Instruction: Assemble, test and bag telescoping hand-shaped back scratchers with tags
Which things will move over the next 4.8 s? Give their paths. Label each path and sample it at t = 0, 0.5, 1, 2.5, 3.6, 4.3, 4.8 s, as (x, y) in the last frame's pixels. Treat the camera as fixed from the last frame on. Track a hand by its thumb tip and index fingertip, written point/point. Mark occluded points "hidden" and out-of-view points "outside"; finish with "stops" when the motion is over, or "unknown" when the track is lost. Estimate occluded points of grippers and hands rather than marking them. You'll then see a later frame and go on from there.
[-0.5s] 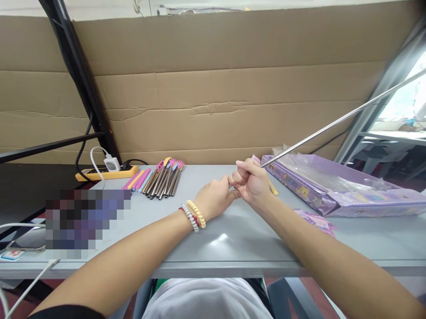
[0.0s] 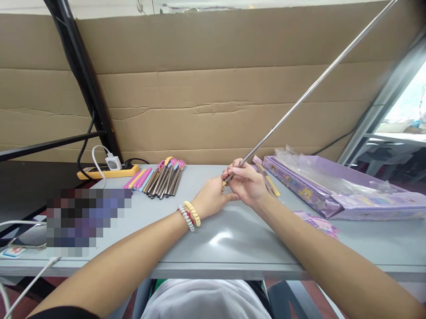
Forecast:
telescoping back scratcher with yellow claw: (310, 91) (324, 119) (325, 127) (322, 124) (324, 122) (322, 136) (318, 131)
left hand: (241, 196)/(234, 186) (240, 195)/(234, 190) (239, 194)/(230, 189) (243, 195)/(236, 194) (238, 194)/(231, 188) (245, 193)/(231, 185) (241, 196)/(232, 189)
right hand: (233, 171)/(238, 168) (228, 172)/(251, 178) (231, 169)/(254, 179) (232, 171)/(255, 178) (231, 170)/(254, 178) (238, 167)/(258, 176) (230, 175)/(250, 179)

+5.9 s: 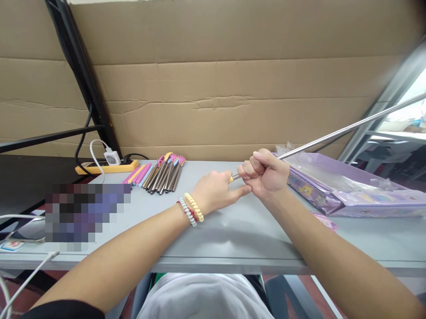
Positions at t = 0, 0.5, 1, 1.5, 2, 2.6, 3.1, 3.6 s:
telescoping back scratcher with yellow claw: (329, 136) (326, 126) (331, 125) (328, 124) (334, 124) (337, 131) (347, 134) (336, 121)
yellow handle grip: (230, 179) (229, 180) (229, 181) (229, 182) (230, 180) (233, 178) (213, 181) hidden
left hand: (251, 189)/(229, 190) (250, 180)/(228, 193) (238, 180)/(233, 185) (242, 193)/(234, 184) (245, 188)/(231, 185) (247, 185)/(229, 187) (235, 182)/(212, 193) (206, 168)/(205, 174)
right hand: (253, 155)/(268, 169) (276, 141)/(273, 164) (271, 141)/(270, 163) (242, 161)/(257, 173) (246, 158)/(261, 171) (249, 155)/(265, 169) (285, 147)/(293, 162) (254, 149)/(260, 170)

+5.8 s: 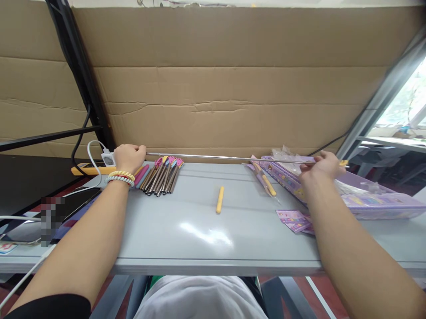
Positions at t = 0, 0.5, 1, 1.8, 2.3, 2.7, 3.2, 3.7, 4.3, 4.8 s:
telescoping back scratcher with yellow claw: (240, 159) (234, 159) (214, 171) (221, 168) (221, 166) (222, 170) (174, 153) (163, 167) (161, 173) (161, 173)
left hand: (141, 149)/(140, 155) (142, 149)/(137, 157) (211, 160)/(190, 174) (205, 173)/(201, 169) (205, 172)/(205, 171) (210, 175)/(210, 174) (174, 163)/(170, 164) (168, 170)/(161, 167) (207, 182)/(203, 182) (210, 195)/(206, 196)
right hand: (318, 156)/(332, 155) (331, 152)/(332, 153) unknown

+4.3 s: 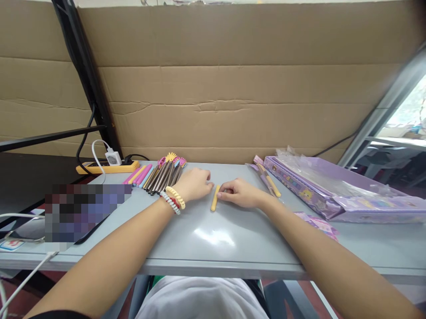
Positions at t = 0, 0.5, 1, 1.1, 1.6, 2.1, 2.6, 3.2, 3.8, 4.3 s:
yellow handle grip: (215, 198) (222, 204) (228, 204) (233, 202) (227, 193) (225, 192) (228, 193) (223, 178) (134, 152) (134, 165)
left hand: (210, 183)/(206, 182) (213, 195)/(209, 197) (214, 197)/(208, 197) (214, 196)/(208, 197) (219, 194)/(216, 189) (217, 189)/(213, 193) (221, 185)/(216, 187) (221, 182)/(214, 186) (139, 157)/(134, 158) (134, 167)/(125, 167)
right hand: (217, 196)/(219, 200) (218, 197)/(223, 200) (228, 199)/(232, 199) (231, 201)/(231, 199) (230, 199)/(223, 193) (228, 197)/(219, 193) (226, 188)/(223, 179) (223, 177)/(231, 170) (222, 184)/(222, 176) (221, 186)/(221, 182)

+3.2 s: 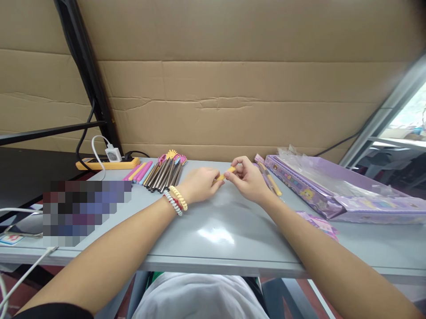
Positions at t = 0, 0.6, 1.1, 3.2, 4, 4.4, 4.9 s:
yellow handle grip: (225, 175) (134, 148) (134, 162) (134, 169) stops
back scratcher with yellow claw and handle: (270, 177) (270, 177) (270, 177) (270, 177) (262, 165) (267, 173) (263, 168)
clear plastic bag with pink header: (269, 175) (269, 175) (269, 175) (269, 175) (261, 165) (266, 172) (262, 168)
left hand: (222, 180)/(215, 184) (139, 153)/(134, 155) (134, 163)/(125, 164) (139, 159)/(132, 161) (219, 198)/(215, 195) (216, 198)/(214, 194) (215, 198)/(214, 194)
right hand: (224, 175)/(232, 168) (223, 182)/(223, 174) (222, 184)/(222, 180) (222, 189)/(223, 187) (257, 175)/(260, 171) (264, 182)/(267, 175) (261, 172)/(263, 165)

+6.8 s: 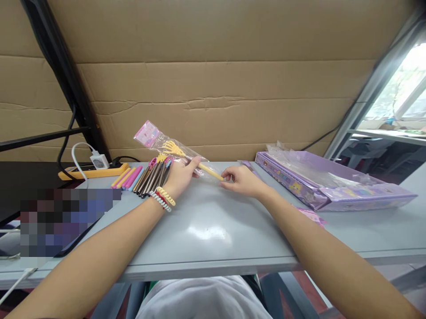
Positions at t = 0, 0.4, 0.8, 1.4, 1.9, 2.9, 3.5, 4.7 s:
back scratcher with yellow claw and handle: (194, 162) (195, 163) (206, 166) (214, 167) (248, 144) (236, 167) (221, 165) (225, 154)
clear plastic bag with pink header: (181, 153) (181, 155) (179, 151) (138, 142) (189, 203) (194, 216) stops
left hand: (202, 157)/(200, 166) (197, 152)/(195, 159) (185, 144)/(187, 151) (131, 135)/(134, 138) (197, 171)/(193, 176) (197, 172)/(193, 178) (206, 172)/(207, 175) (195, 160)/(197, 161)
right hand: (222, 184)/(222, 182) (223, 188)/(226, 189) (228, 187)/(230, 188) (231, 182)/(235, 185) (236, 167)/(242, 160) (225, 166)/(223, 172) (231, 158)/(227, 159) (256, 138)/(252, 149)

